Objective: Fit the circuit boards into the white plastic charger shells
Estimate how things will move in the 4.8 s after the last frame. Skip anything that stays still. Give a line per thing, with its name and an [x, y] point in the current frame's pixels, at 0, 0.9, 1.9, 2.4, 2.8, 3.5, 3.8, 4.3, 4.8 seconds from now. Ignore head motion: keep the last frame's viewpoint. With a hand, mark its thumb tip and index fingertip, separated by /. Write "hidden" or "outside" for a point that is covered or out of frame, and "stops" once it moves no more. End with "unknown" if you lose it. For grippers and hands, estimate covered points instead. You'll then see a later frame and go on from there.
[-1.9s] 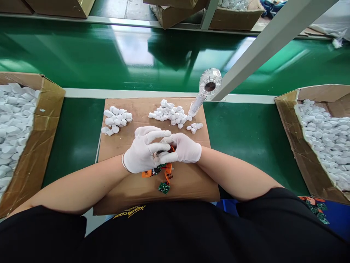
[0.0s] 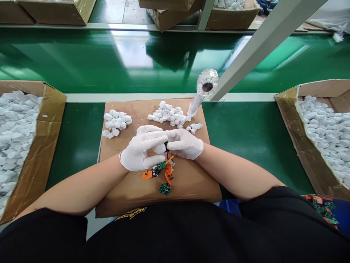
circuit board with orange plug: [166, 150] [165, 150] [160, 150] [159, 149] [166, 151] [159, 150] [156, 151] [159, 157] [142, 91]
white plastic piece: [160, 148] [160, 145] [153, 143] [154, 149] [154, 156] [149, 146] [148, 144] [153, 157] hidden
left hand: [166, 159]/[173, 139] [169, 164]/[164, 156] [165, 147]/[164, 138] [166, 147]/[164, 140] [168, 153]/[165, 150] [165, 146]/[161, 137] [165, 146]/[162, 135] [166, 144]/[167, 142] [143, 90]/[139, 87]
right hand: [166, 148]/[160, 145] [166, 166]/[161, 158] [162, 144]/[160, 143] [158, 155]/[161, 147] [157, 162]/[165, 156] [161, 141]/[158, 146] [161, 139]/[158, 144] [162, 141]/[165, 147] [157, 152]/[153, 140]

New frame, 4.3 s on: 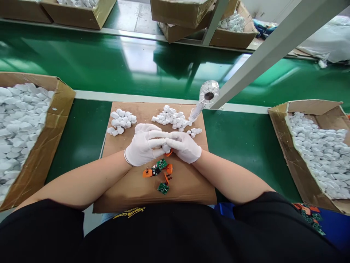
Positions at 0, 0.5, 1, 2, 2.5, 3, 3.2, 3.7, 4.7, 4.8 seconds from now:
circuit board with orange plug: [168, 151] [152, 97] [131, 93] [65, 79] stops
white plastic piece: [166, 148] hidden hidden [57, 76] stops
left hand: [169, 145]/[170, 142] [152, 94]/[148, 91] [174, 102]/[172, 96] [162, 121]/[160, 120] [163, 134]/[161, 130] [164, 136]/[159, 135] [168, 144]/[165, 144] [114, 138]/[114, 133] [153, 129]/[156, 127] [148, 129]/[154, 126]
right hand: [166, 141]/[167, 147] [161, 151]/[157, 140] [158, 158]/[154, 146] [162, 139]/[160, 128] [163, 141]/[162, 129] [166, 140]/[164, 123] [167, 143]/[159, 140] [165, 141]/[164, 137] [165, 138]/[166, 130] [165, 136]/[167, 131]

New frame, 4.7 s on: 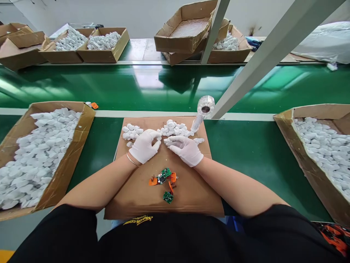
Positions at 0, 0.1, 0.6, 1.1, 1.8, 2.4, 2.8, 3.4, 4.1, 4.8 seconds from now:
circuit board with orange plug: [168, 174] [168, 174] [168, 174] [168, 174] [168, 174] [168, 174] [168, 174] [169, 174] [168, 157] [171, 151]
left hand: [157, 140]/[161, 138] [153, 140]/[159, 137] [166, 141]/[165, 139] [155, 139]/[155, 133] [169, 148]/[171, 145] [168, 145]/[166, 145] [167, 146]/[166, 146] [172, 169]/[170, 160] [168, 159]/[169, 151] [166, 150]/[172, 147]
right hand: [168, 148]/[169, 140] [168, 146]/[170, 141] [171, 144]/[172, 138] [167, 148]/[169, 143] [170, 148]/[171, 141] [171, 145]/[171, 140] [168, 150]/[165, 141] [169, 146]/[173, 140] [172, 143]/[176, 136] [177, 152]/[174, 149]

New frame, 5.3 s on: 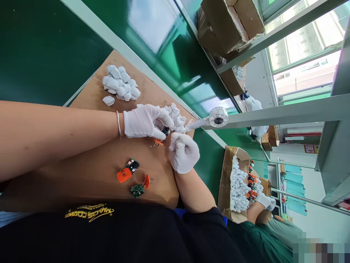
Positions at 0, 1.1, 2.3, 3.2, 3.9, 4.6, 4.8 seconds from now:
circuit board with orange plug: [163, 135] [162, 135] [163, 136] [162, 144] [164, 143] [160, 144] [161, 143]
white plastic piece: hidden [170, 134] [172, 136] [170, 144] [166, 143] [166, 142] [167, 140]
left hand: [165, 137]/[170, 129] [164, 137]/[169, 129] [163, 138]/[169, 128] [166, 144]/[172, 139] [168, 142]/[166, 141] [164, 145]/[164, 139] [165, 143]/[167, 137]
right hand: [177, 144]/[179, 137] [167, 139]/[171, 128] [175, 137]/[175, 135] [168, 144]/[167, 135] [166, 143]/[167, 136] [164, 140]/[160, 131] [166, 142]/[161, 131]

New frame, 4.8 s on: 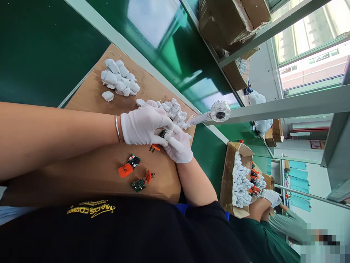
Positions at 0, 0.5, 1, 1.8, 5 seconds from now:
white plastic piece: [167, 135] [159, 136] [170, 141] [162, 147] [165, 139]
left hand: [166, 138]/[167, 132] [165, 140]/[166, 138] [169, 140]/[174, 138] [164, 147]/[164, 148] unknown
right hand: [167, 137]/[161, 127] [166, 141]/[161, 132] [174, 140]/[163, 131] [155, 155]/[159, 146] [170, 139]/[163, 142]

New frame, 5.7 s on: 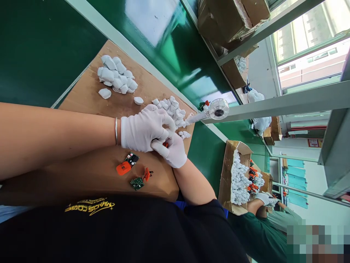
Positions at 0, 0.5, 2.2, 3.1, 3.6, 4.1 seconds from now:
circuit board with orange plug: [165, 143] [162, 139] [159, 144] [158, 141] [162, 138] [172, 136]
white plastic piece: [163, 137] [163, 137] [163, 139] [164, 139] [165, 140] [171, 128]
right hand: [151, 146]/[159, 145] [166, 141]/[159, 137] [160, 142]/[155, 129] [153, 146]/[154, 125] [171, 138]/[166, 137] [181, 134]/[171, 125]

